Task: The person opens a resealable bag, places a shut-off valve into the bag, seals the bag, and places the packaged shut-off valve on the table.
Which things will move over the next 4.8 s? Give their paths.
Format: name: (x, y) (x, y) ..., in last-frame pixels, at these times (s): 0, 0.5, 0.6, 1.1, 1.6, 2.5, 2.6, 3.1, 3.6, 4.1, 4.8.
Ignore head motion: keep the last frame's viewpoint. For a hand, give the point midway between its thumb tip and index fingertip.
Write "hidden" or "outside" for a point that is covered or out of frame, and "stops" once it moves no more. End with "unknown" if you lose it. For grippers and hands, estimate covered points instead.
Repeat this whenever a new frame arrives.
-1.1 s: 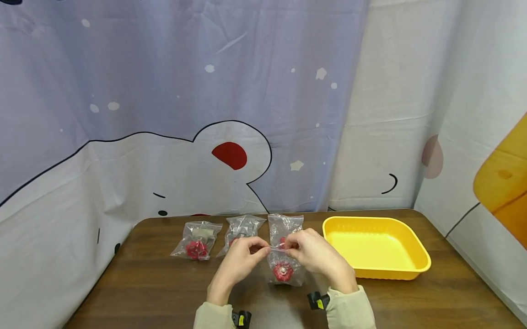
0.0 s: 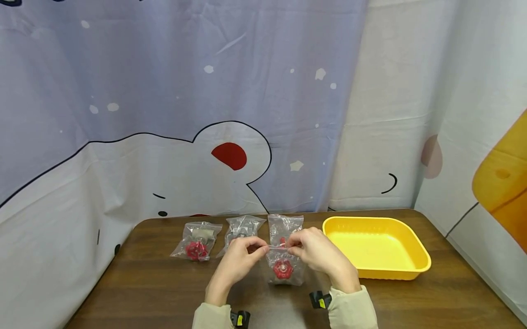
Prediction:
right hand: (287, 250) (288, 247) (289, 246) (288, 249) (288, 248) (286, 248) (286, 248) (291, 249) (292, 250) (294, 251) (298, 251)

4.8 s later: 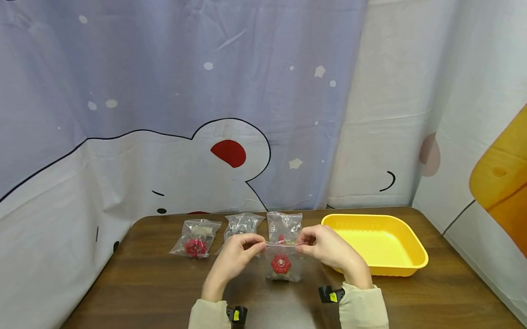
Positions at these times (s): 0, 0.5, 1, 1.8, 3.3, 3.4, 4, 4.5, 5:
clear resealable bag containing a red-handled valve: (282, 262) (281, 262) (281, 262) (281, 261) (281, 259) (282, 258) (278, 255) (242, 237) (181, 231)
left hand: (267, 243) (266, 242) (266, 242) (266, 242) (275, 252) (277, 256) (277, 255) (238, 235) (177, 229)
right hand: (297, 248) (296, 247) (300, 247) (301, 245) (287, 259) (286, 259) (284, 257) (245, 240) (187, 233)

